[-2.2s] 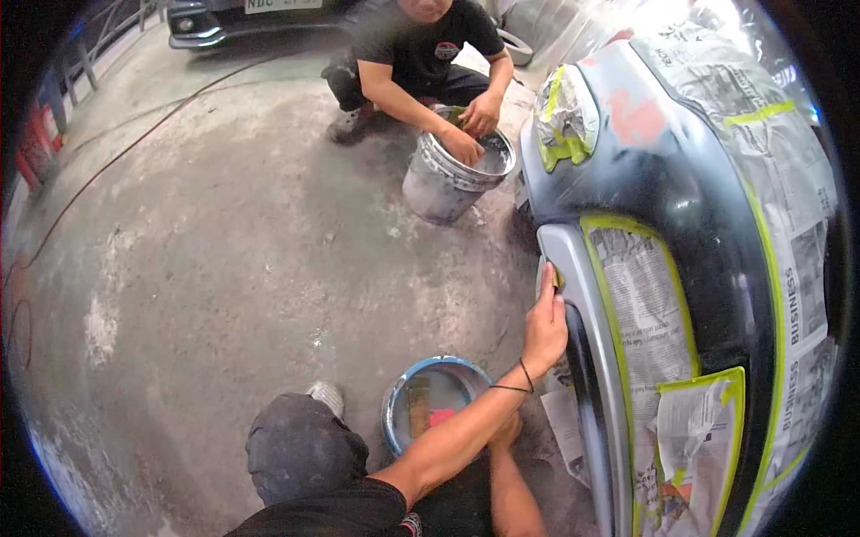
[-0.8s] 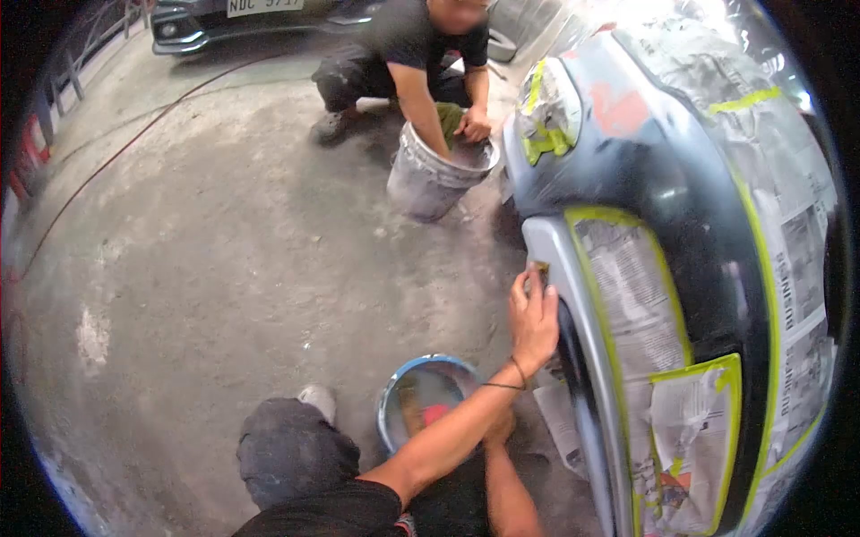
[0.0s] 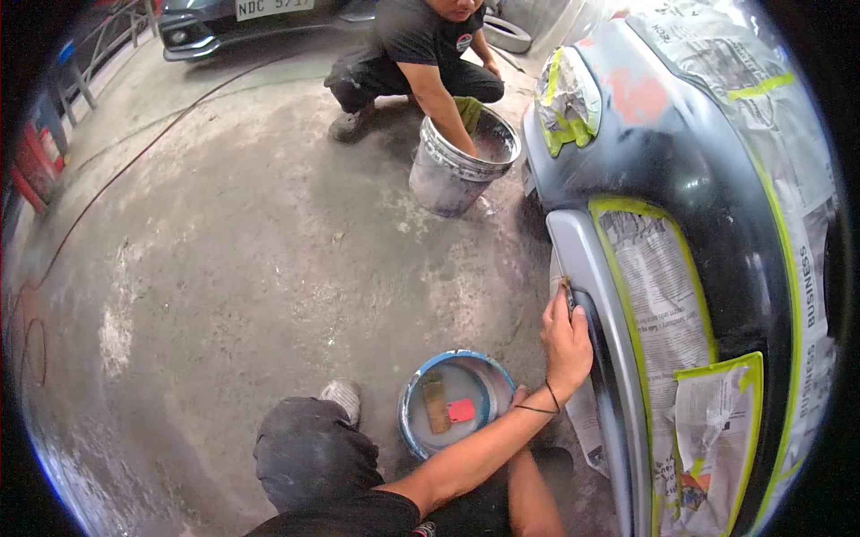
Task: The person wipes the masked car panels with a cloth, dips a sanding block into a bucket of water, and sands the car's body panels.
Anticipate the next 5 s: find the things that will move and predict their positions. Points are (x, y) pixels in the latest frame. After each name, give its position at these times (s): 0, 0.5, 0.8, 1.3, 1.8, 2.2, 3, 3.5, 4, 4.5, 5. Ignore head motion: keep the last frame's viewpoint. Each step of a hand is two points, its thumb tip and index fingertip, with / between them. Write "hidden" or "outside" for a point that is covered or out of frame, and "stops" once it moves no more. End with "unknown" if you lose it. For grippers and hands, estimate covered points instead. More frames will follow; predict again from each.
folded sandpaper with yellow backing: (567, 291) (567, 265) (572, 282) (562, 271) (571, 279) (567, 269) (562, 246) (564, 235) (576, 268) (522, 265) (564, 259)
left hand: (578, 305)/(560, 281) (573, 284)/(558, 257) (577, 297)/(562, 270) (569, 287)/(559, 268) (573, 293)/(560, 268) (573, 283)/(562, 261) (564, 259)/(551, 236) (568, 255)/(556, 230) (577, 286)/(563, 255) (514, 252)/(521, 245) (567, 277)/(554, 251)

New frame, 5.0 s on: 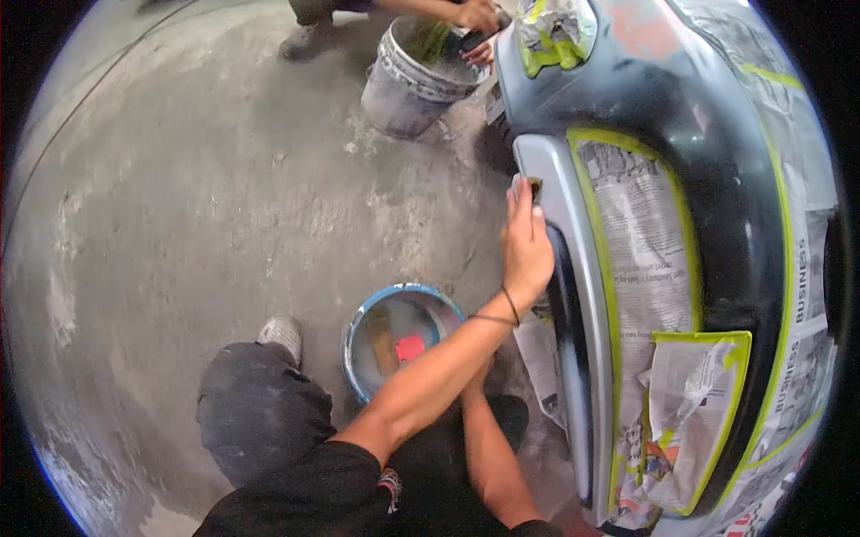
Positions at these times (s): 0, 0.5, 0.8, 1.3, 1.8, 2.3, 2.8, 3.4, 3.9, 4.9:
folded sandpaper with yellow backing: (533, 189) (543, 198) (544, 207) (536, 190) (536, 192) (532, 197) (537, 215) (537, 208) (529, 196) (549, 220)
left hand: (536, 209)/(522, 179) (540, 219)/(528, 186) (550, 229)/(528, 191) (543, 209)/(527, 181) (537, 213)/(524, 177) (533, 215)/(521, 177) (538, 236)/(524, 200) (537, 232)/(528, 194) (529, 214)/(519, 181) (545, 240)/(534, 204)

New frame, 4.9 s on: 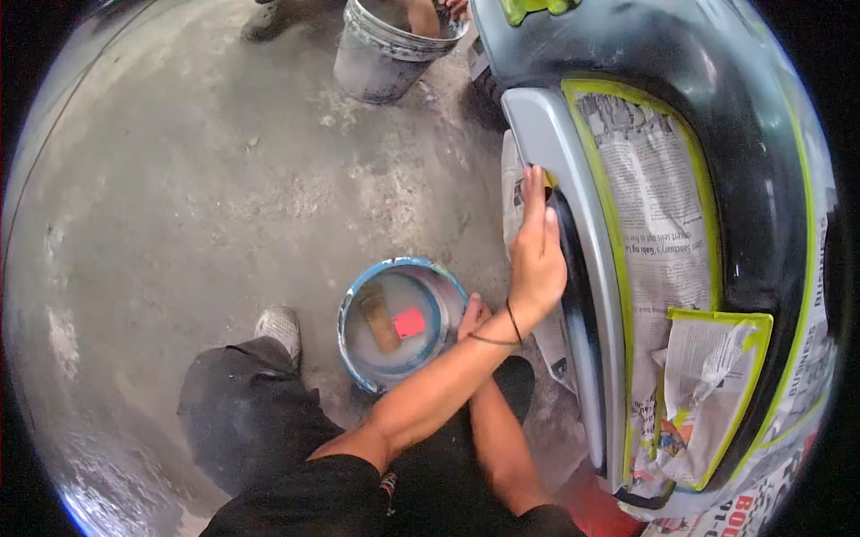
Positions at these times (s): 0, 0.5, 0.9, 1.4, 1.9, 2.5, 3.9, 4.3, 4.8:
folded sandpaper with yellow backing: (548, 183) (448, 280) (473, 240) (514, 170) (534, 159) (548, 168) (524, 130) (530, 144) (467, 183)
left hand: (545, 206)/(530, 165) (430, 283)/(442, 281) (404, 313)/(402, 310) (523, 186)/(513, 166) (536, 186)/(516, 147) (542, 198)/(528, 154) (528, 156)/(512, 120) (531, 165)/(515, 133) (475, 187)/(472, 170)

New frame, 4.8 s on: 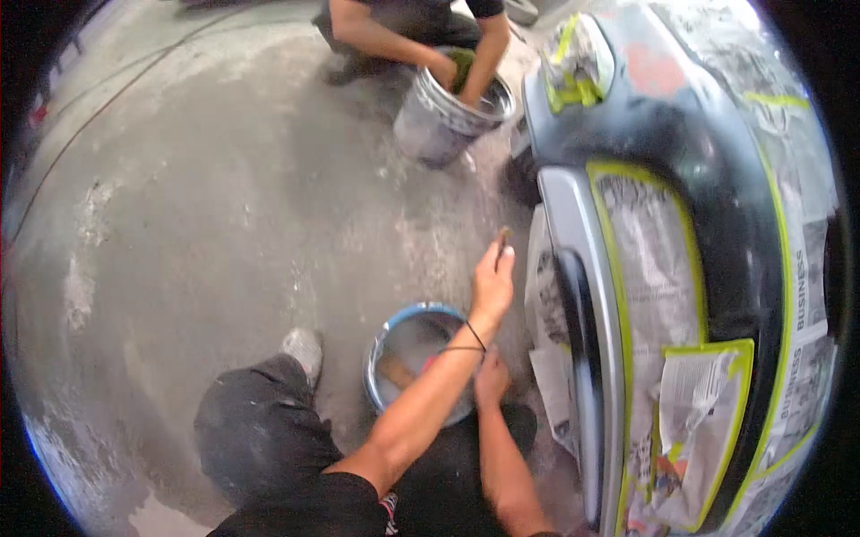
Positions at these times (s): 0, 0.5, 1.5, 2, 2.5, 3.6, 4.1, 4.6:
folded sandpaper with yellow backing: (503, 243) (557, 227) (572, 231) (581, 215) (559, 184) (593, 231) (600, 251) (606, 272)
left hand: (509, 247)/(508, 233) (560, 242)/(552, 217) (573, 255)/(562, 221) (577, 238)/(570, 198) (556, 218)/(552, 180) (568, 240)/(597, 217) (565, 231)/(596, 200) (577, 294)/(607, 264)

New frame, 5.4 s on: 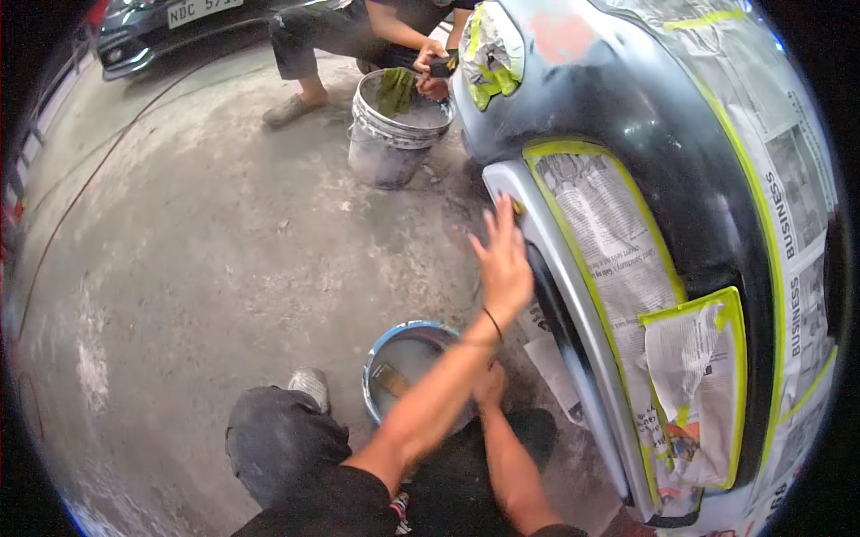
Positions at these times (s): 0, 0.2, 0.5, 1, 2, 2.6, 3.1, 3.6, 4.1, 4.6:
folded sandpaper with yellow backing: (517, 209) (498, 194) (499, 205) (505, 216) (510, 261) (412, 338) (393, 356) (397, 349) (403, 339) (477, 314)
small blue-rimmed water bucket: (422, 379) (422, 379) (422, 379) (422, 379) (422, 379) (426, 379) (422, 381) (379, 365) stops
pink cloth: hidden hidden hidden hidden hidden hidden hidden (456, 379) (401, 296) (365, 262)
left hand: (517, 234)/(504, 196) (502, 218)/(490, 186) (502, 222)/(488, 189) (514, 236)/(493, 204) (508, 282)/(500, 250) (414, 339)/(409, 330) (389, 353)/(393, 349) (357, 320)/(363, 316) (388, 317)/(419, 324) (367, 269)/(380, 247)
right hand: (482, 350)/(480, 360) (481, 354)/(483, 363) (484, 352)/(480, 362) (480, 354)/(478, 363) (474, 358)/(479, 360) (489, 354)/(482, 363) (496, 358)/(488, 367) (461, 377)/(452, 374) (465, 357)/(429, 318) (483, 337)/(493, 336)

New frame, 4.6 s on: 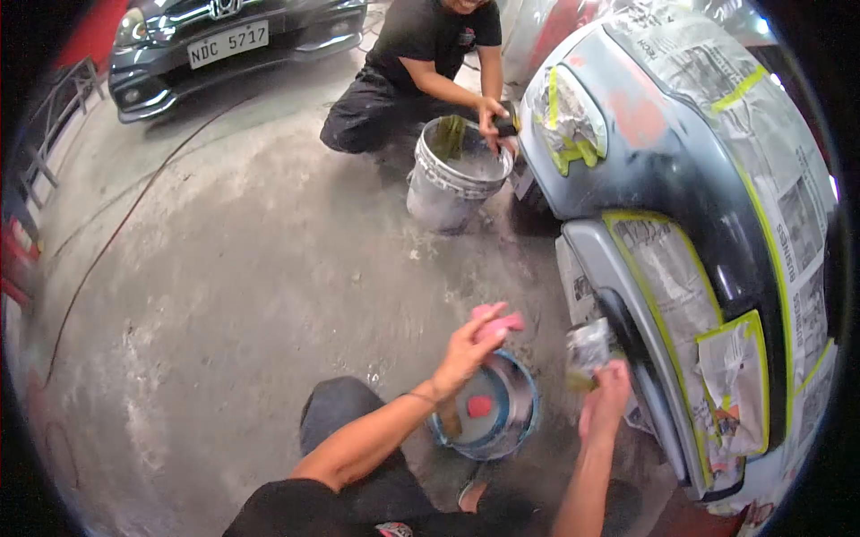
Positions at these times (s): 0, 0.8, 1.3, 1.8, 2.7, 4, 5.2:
folded sandpaper with yellow backing: (589, 353) (466, 417) (500, 377) (586, 277) (594, 246) hidden hidden
pink cloth: (496, 322) (414, 308) (433, 318) (412, 308) (421, 304) (412, 339) (407, 322)
left hand: (504, 329)/(503, 307) (412, 296)/(420, 297) (435, 295)/(437, 302) (418, 295)/(417, 299) (426, 297)/(425, 301) (415, 306)/(422, 313) (408, 299)/(411, 305)
right hand: (595, 369)/(602, 368) (469, 421)/(464, 415) (497, 392)/(500, 378) (591, 279)/(587, 266) (593, 269)/(595, 263) (629, 337)/(639, 313) (589, 254)/(599, 228)

